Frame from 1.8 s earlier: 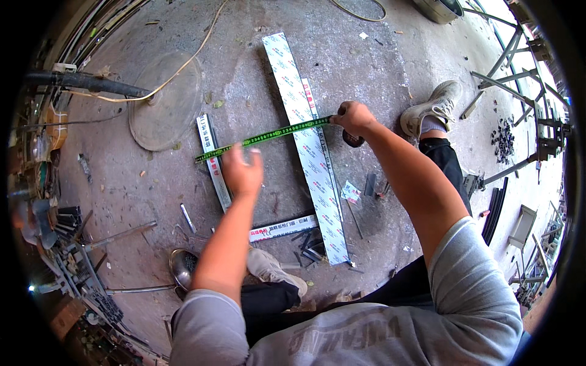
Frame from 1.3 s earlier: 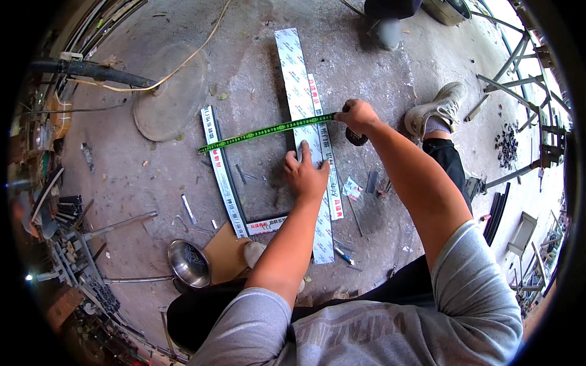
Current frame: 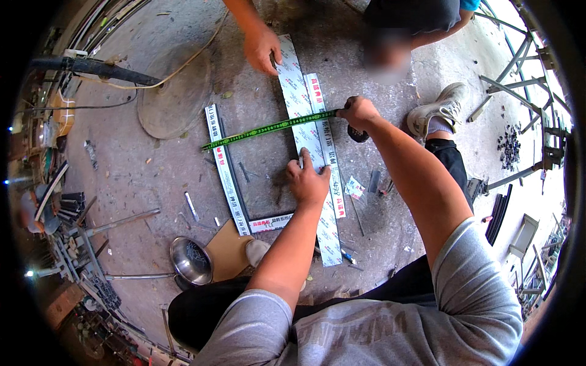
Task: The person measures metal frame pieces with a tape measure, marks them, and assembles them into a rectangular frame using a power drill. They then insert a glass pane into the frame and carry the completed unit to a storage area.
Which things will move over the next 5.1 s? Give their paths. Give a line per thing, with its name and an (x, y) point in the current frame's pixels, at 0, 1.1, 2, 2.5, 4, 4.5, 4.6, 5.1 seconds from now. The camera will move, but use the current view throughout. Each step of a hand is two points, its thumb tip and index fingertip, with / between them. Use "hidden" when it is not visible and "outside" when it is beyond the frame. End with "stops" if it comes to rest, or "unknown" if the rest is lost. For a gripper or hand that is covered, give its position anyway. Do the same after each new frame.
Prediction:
tape measure with green blade: (357, 134) (356, 134) (354, 140) (367, 158) (374, 196) (372, 201) stops
wide metal strip in printed white film: (309, 148) (312, 154) (315, 155) (313, 167) (315, 173) stops
left hand: (327, 169)/(303, 150) (326, 171)/(304, 153) (327, 172)/(304, 151) (316, 197)/(293, 182) (317, 219)/(301, 212) (320, 212)/(306, 207) stops
right hand: (337, 114)/(348, 112) (337, 114)/(347, 112) (335, 125)/(333, 121) (347, 141)/(347, 139) (356, 186)/(360, 180) stops

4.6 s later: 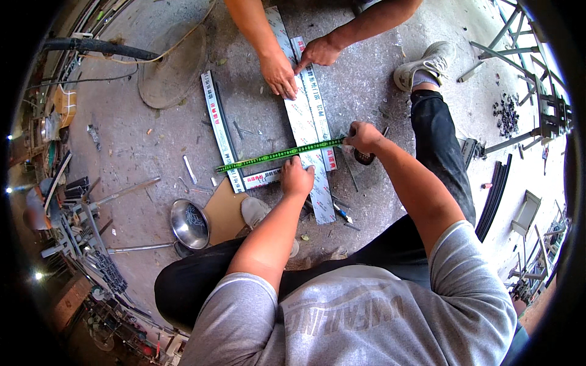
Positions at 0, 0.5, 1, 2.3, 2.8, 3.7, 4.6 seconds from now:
tape measure with green blade: (363, 156) (364, 156) (364, 155) (398, 209) (398, 209) (360, 179) (374, 191)
pen-shaped glass cutter: (342, 214) (342, 214) (342, 214) (342, 214) (336, 205) (359, 178) (381, 164)
left hand: (312, 167)/(299, 162) (312, 167)/(298, 161) (313, 167)/(298, 161) (315, 165)/(303, 137) stops
right hand: (346, 143)/(354, 136) (346, 143)/(353, 137) (345, 143)/(354, 136) (382, 194)/(380, 196) (339, 215)/(342, 210) (359, 187)/(361, 181) (370, 172)/(377, 176)

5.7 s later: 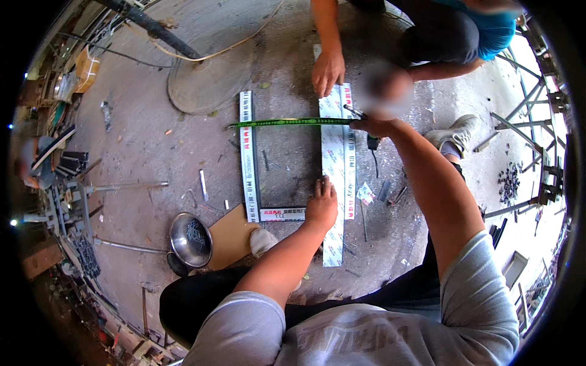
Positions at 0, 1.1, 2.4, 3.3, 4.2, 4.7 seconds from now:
tape measure with green blade: (374, 141) (385, 138) (381, 135) stops
wide metal strip in printed white film: (332, 154) (339, 149) stops
pen-shaped glass cutter: (355, 113) (369, 118) stops
right hand: (354, 125)/(364, 123) (376, 125)/(379, 124) (375, 122)/(374, 120) stops

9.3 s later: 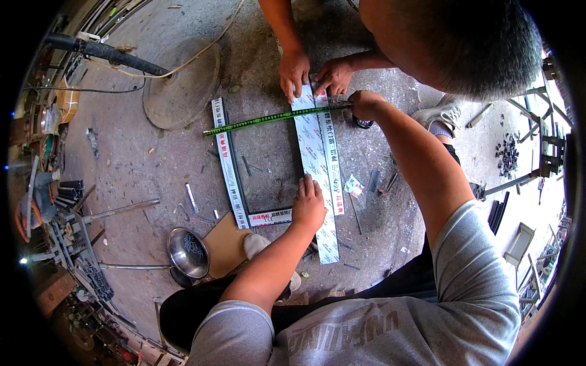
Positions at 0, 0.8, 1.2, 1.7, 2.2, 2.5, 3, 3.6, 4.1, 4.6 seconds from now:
tape measure with green blade: (363, 122) (381, 181) (378, 185) (375, 184) (388, 190) (401, 203) (402, 211) stops
pen-shaped glass cutter: (344, 103) (360, 163) (358, 165) (356, 166) (378, 169) (408, 196) (390, 188) (363, 139) (331, 109) (327, 107)
right hand: (359, 109)/(355, 107) (368, 169)/(370, 166) (368, 170)/(367, 166) (367, 170)/(365, 167) (382, 178)/(386, 176) (405, 196)/(408, 200) (385, 186)/(381, 194) (360, 136)/(356, 139) (326, 108)/(326, 109) (320, 110)/(326, 113)

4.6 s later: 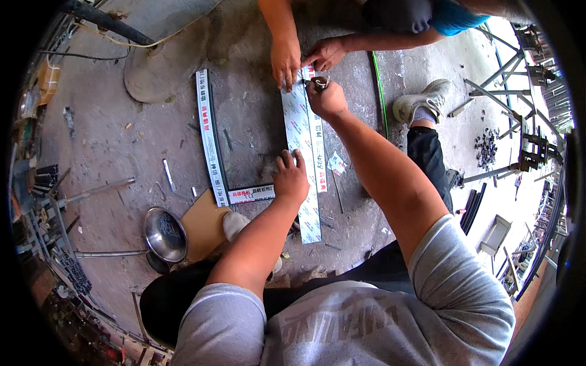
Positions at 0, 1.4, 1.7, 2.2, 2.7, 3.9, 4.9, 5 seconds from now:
pen-shaped glass cutter: (316, 82) (346, 162) (356, 170) (356, 170) (355, 168) (331, 161) (330, 188) (330, 186)
clear glass pane: (257, 142) (257, 142) (257, 142) (257, 142) (257, 142) (257, 142) (277, 141) (280, 146)
left hand: (306, 182)/(295, 151) (255, 166)/(242, 160) (268, 177)/(245, 153) (272, 180)/(247, 155) (271, 180)/(246, 153) (271, 180)/(247, 154) (309, 202)/(295, 177) (312, 231)/(310, 191)
right hand: (309, 85)/(314, 89) (335, 158)/(335, 164) (346, 165)/(346, 171) (347, 164)/(346, 171) (347, 163)/(347, 171) (323, 165)/(325, 166) (320, 197)/(316, 200) (316, 195)/(312, 200)

